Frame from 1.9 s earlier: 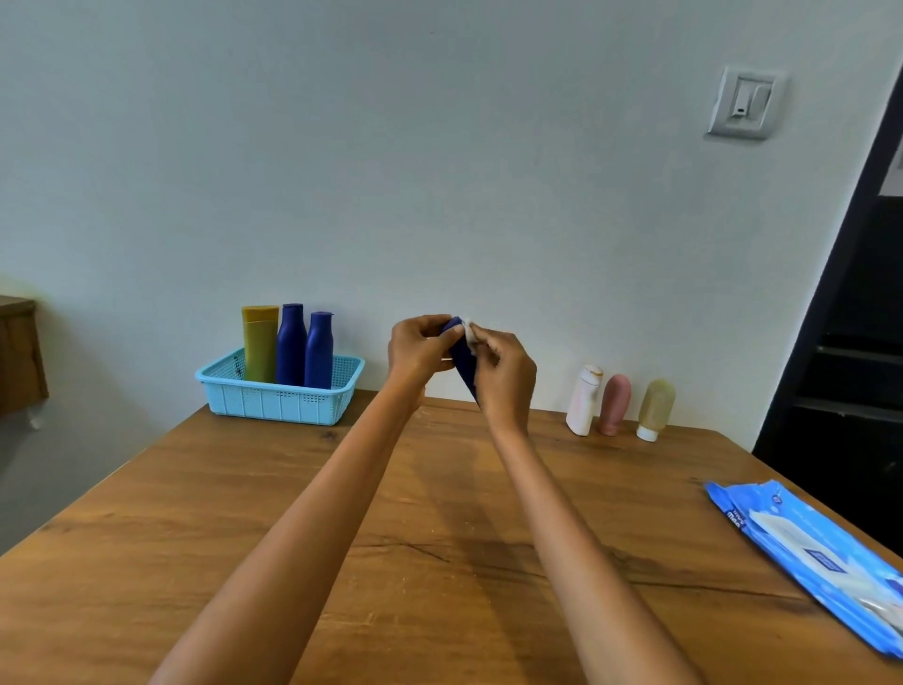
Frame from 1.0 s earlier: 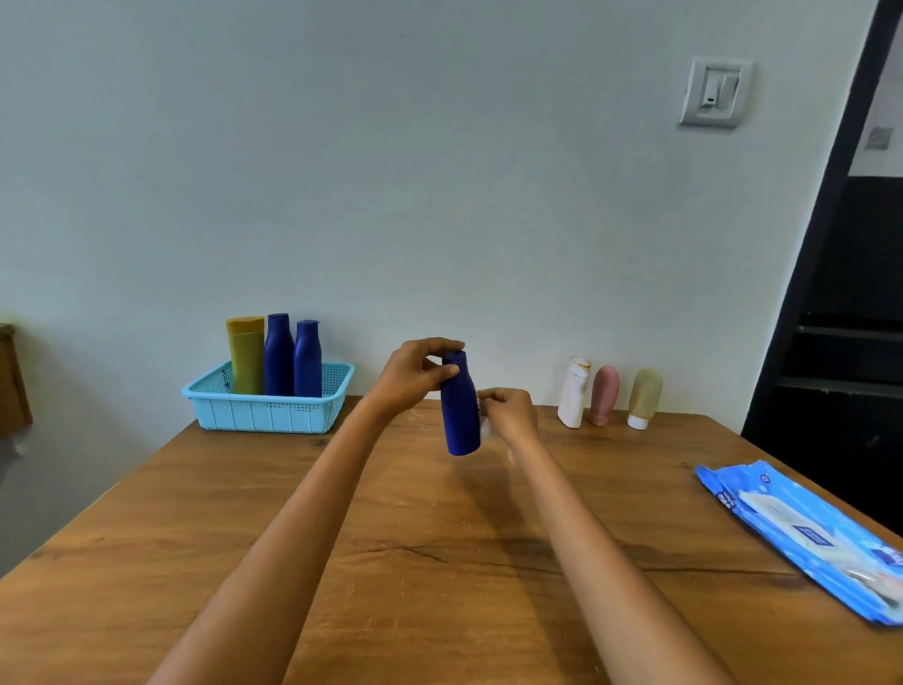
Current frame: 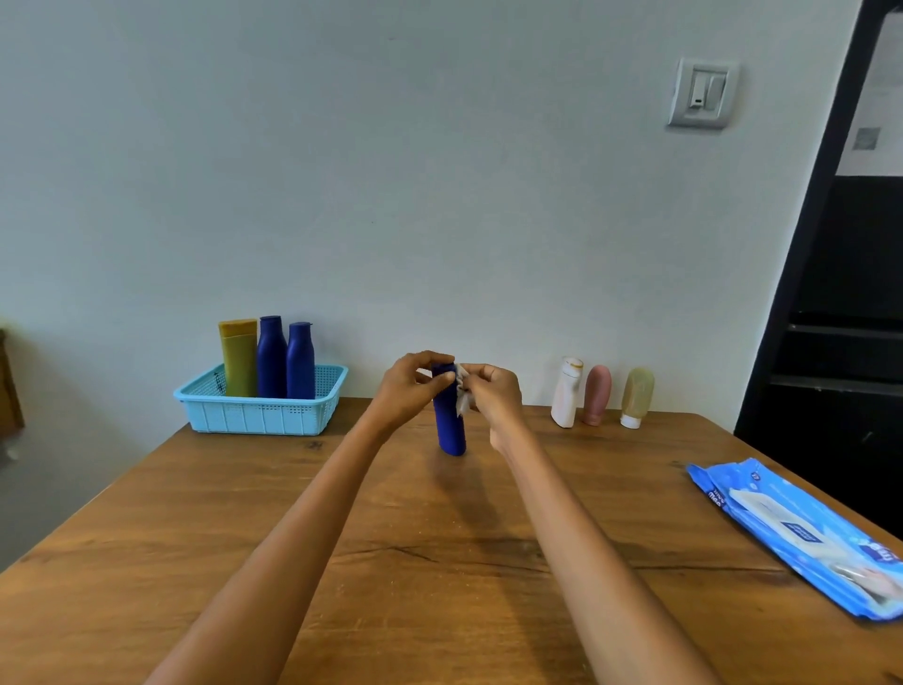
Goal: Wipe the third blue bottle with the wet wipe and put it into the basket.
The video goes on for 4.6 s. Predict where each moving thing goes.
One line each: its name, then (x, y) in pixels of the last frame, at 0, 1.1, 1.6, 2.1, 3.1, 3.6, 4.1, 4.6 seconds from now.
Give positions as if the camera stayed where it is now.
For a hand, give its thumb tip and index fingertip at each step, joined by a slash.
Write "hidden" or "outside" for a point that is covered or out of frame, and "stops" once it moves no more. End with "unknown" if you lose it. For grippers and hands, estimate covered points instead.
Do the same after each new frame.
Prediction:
small blue bottle: (449, 411) (434, 413) (433, 413) (437, 417) (427, 412) (435, 417) (428, 419) (423, 415)
white wet wipe: (463, 393) (457, 439) (444, 420) (452, 382) (439, 407) (452, 390) (457, 428) (456, 449)
left hand: (450, 375)/(452, 360) (432, 368)/(415, 359) (428, 369)/(411, 365) (413, 375)/(410, 356) (429, 370)/(409, 375) (420, 376)/(415, 359) (406, 380)/(403, 362) (411, 364)/(391, 384)
right hand: (463, 372)/(455, 372) (450, 420)/(450, 422) (446, 400)/(440, 404) (460, 369)/(457, 350) (443, 400)/(438, 393) (462, 378)/(460, 358) (463, 434)/(461, 433) (461, 438)/(458, 430)

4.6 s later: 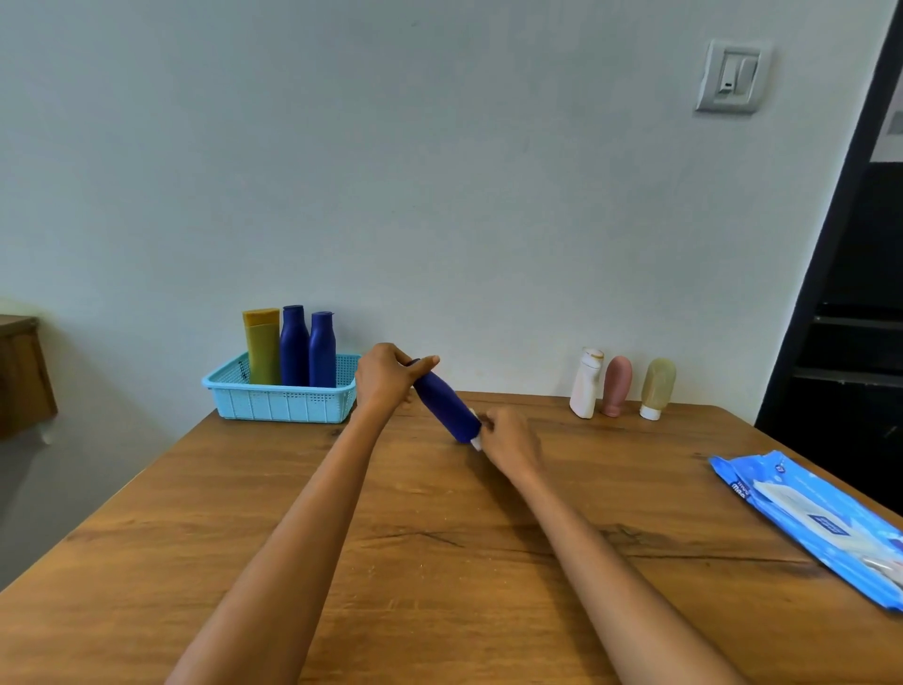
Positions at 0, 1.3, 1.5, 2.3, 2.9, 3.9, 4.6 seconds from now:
small blue bottle: (446, 404) (468, 409) (468, 411) (473, 415) (464, 363) (436, 338) (448, 358)
white wet wipe: (477, 438) (489, 375) (479, 354) (483, 365) (491, 410) (454, 349) (460, 351)
left hand: (434, 353)/(414, 373) (476, 384)/(475, 351) (481, 382)/(466, 340) (490, 379)/(481, 373) (462, 331)/(440, 319) (425, 305)/(406, 300) (445, 320)/(431, 308)
right hand: (482, 427)/(478, 419) (500, 372)/(488, 358) (494, 353)/(487, 329) (484, 366)/(479, 356) (484, 376)/(474, 387) (467, 351)/(456, 338) (466, 365)/(461, 334)

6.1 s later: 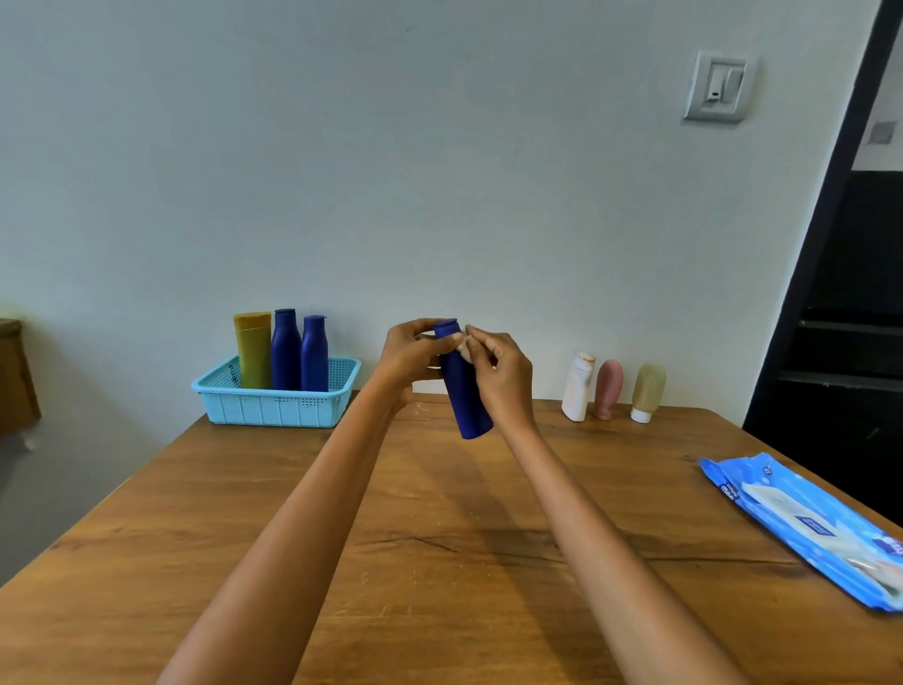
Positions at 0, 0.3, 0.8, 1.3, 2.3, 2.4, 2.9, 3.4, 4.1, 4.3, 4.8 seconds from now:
small blue bottle: (463, 381) (435, 357) (444, 380) (453, 382) (445, 361) (444, 360) (449, 367) (453, 387) (458, 353) (453, 368) (439, 386)
white wet wipe: (466, 349) (462, 379) (453, 357) (467, 346) (458, 408) (460, 411) (462, 352) (464, 357) (462, 401) (474, 387) (485, 370)
left hand: (460, 337)/(450, 324) (426, 315)/(408, 307) (451, 335)/(423, 331) (449, 340)/(442, 342) (439, 327)/(413, 322) (440, 331)/(414, 324) (455, 331)/(433, 326) (461, 348)/(438, 342) (456, 331)/(429, 322) (458, 361)/(433, 347) (444, 360)/(423, 343)
right hand: (473, 338)/(470, 327) (460, 370)/(456, 364) (440, 361)/(442, 338) (465, 343)/(466, 322) (464, 403)/(459, 408) (468, 397)/(460, 411) (466, 355)/(464, 333) (467, 359)/(458, 346) (465, 395)/(458, 400) (469, 379)/(465, 382) (489, 369)/(490, 363)

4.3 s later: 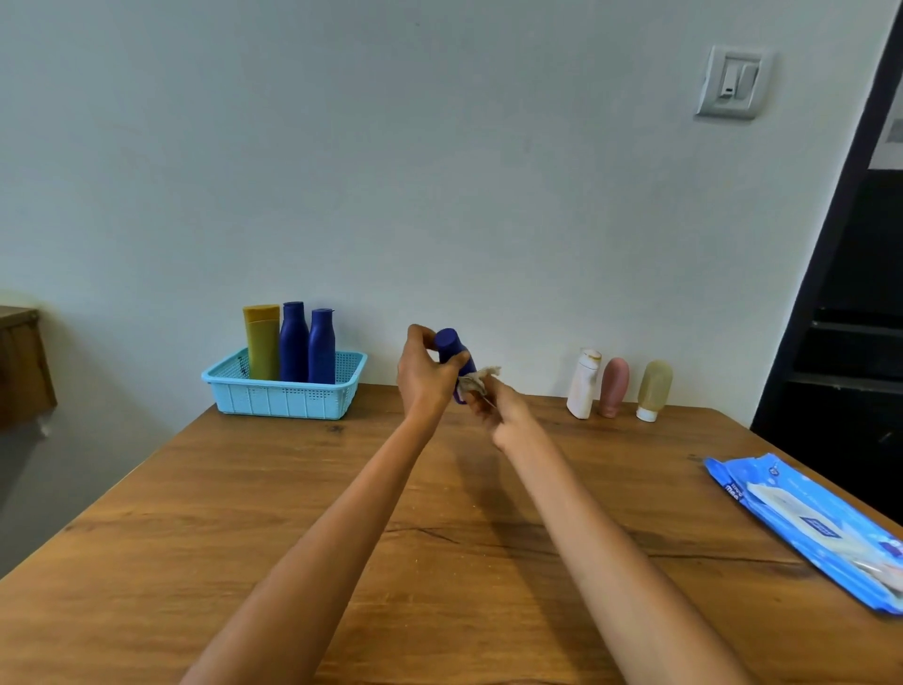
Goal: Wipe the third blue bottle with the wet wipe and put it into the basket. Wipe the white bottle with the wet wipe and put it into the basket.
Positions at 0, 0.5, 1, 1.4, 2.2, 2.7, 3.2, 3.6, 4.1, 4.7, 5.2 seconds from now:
small blue bottle: (459, 363) (444, 380) (349, 311) (334, 342) (344, 349) stops
white wet wipe: (478, 381) (490, 365) (409, 324) (363, 328) (386, 342) (547, 317) (609, 314) (573, 313) (500, 327) (471, 305) (450, 282)
white bottle: (583, 384) (583, 384) (583, 384) (583, 384) (583, 384) (583, 384) (587, 383) (550, 369) (488, 382) (468, 350) (446, 323)
left hand: (463, 355)/(439, 341) (449, 354)/(429, 337) (347, 277)/(316, 269) (345, 314)/(314, 304) (341, 326)/(321, 317) (554, 370)/(539, 358) (597, 363)/(583, 344) (543, 335)/(532, 322) (484, 349)/(493, 343) (458, 315)/(469, 306) (450, 301)/(458, 298)
right hand: (474, 373)/(470, 377) (494, 364)/(495, 358) (408, 328)/(407, 317) (366, 335)/(362, 323) (390, 348)/(386, 332) (555, 324)/(551, 309) (617, 320)/(614, 308) (580, 319)/(578, 305) (506, 330)/(498, 317) (482, 313)/(468, 302) (449, 316)/(445, 293)

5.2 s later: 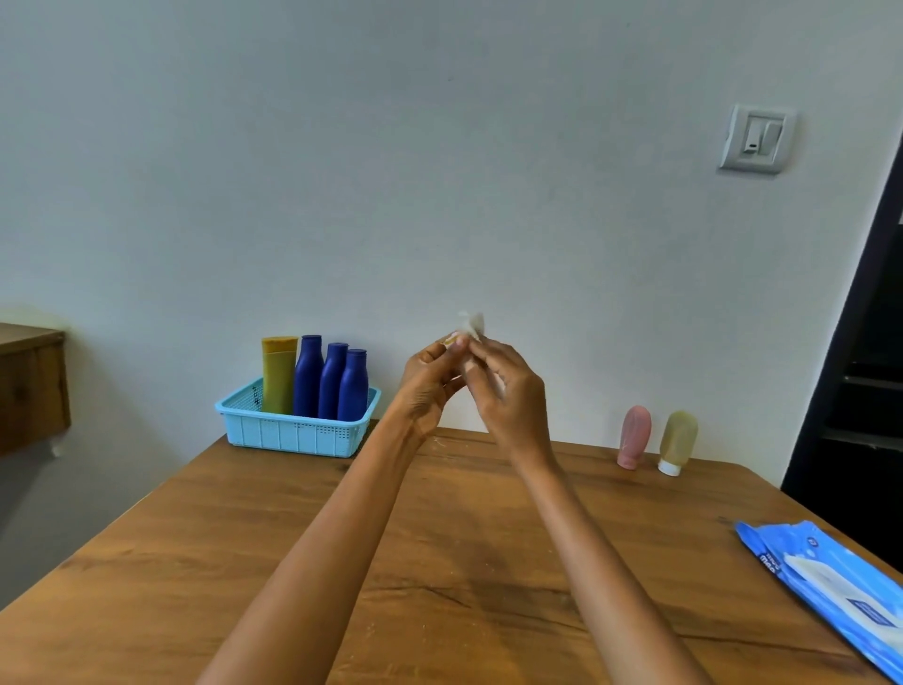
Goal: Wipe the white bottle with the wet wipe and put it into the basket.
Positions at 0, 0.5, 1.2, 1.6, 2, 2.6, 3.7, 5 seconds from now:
white wet wipe: (471, 326) (484, 346) (484, 396) (495, 417) (479, 406) (474, 417) (479, 443) (488, 402)
white bottle: (467, 370) (476, 384) (465, 380) (468, 385) (466, 386) (457, 386) (451, 399) (492, 395)
left hand: (471, 345)/(478, 341) (466, 342)/(469, 336) (453, 343)/(456, 336) (460, 344)/(465, 339) (461, 346)/(461, 339) (443, 343)/(450, 343) (454, 354)/(436, 355) (500, 361)/(482, 347)
right hand: (469, 360)/(465, 337) (480, 372)/(476, 346) (492, 396)/(476, 385) (508, 398)/(490, 393) (495, 395)/(477, 386) (469, 417)/(464, 379) (491, 429)/(483, 412) (497, 383)/(493, 360)

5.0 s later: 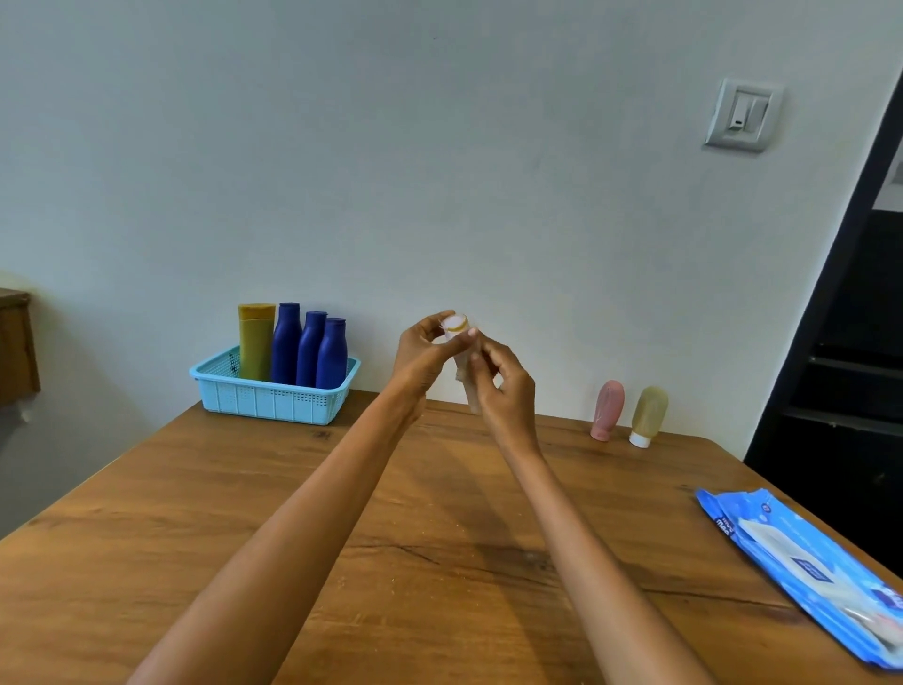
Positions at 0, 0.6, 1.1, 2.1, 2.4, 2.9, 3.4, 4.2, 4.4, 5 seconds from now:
white wet wipe: (464, 370) (443, 378) (488, 358) (434, 360) (432, 393) (468, 390) (500, 411) (469, 447) (472, 435) (472, 419)
white bottle: (466, 362) (465, 363) (471, 369) (420, 361) (422, 356) (445, 401) (452, 429) stops
left hand: (476, 330)/(460, 316) (447, 313)/(443, 324) (448, 331)/(452, 327) (403, 314)/(418, 320) (406, 319)/(421, 326) (445, 375)/(444, 349) (460, 405)/(459, 383) (446, 378)/(445, 375) stops
right hand: (473, 351)/(470, 329) (477, 365)/(479, 348) (489, 363)/(479, 358) (446, 366)/(432, 354) (443, 368)/(431, 357) (487, 371)/(488, 348) (514, 408)/(521, 394) (465, 423)/(468, 418) (469, 403)/(467, 403) (498, 385)/(480, 391)

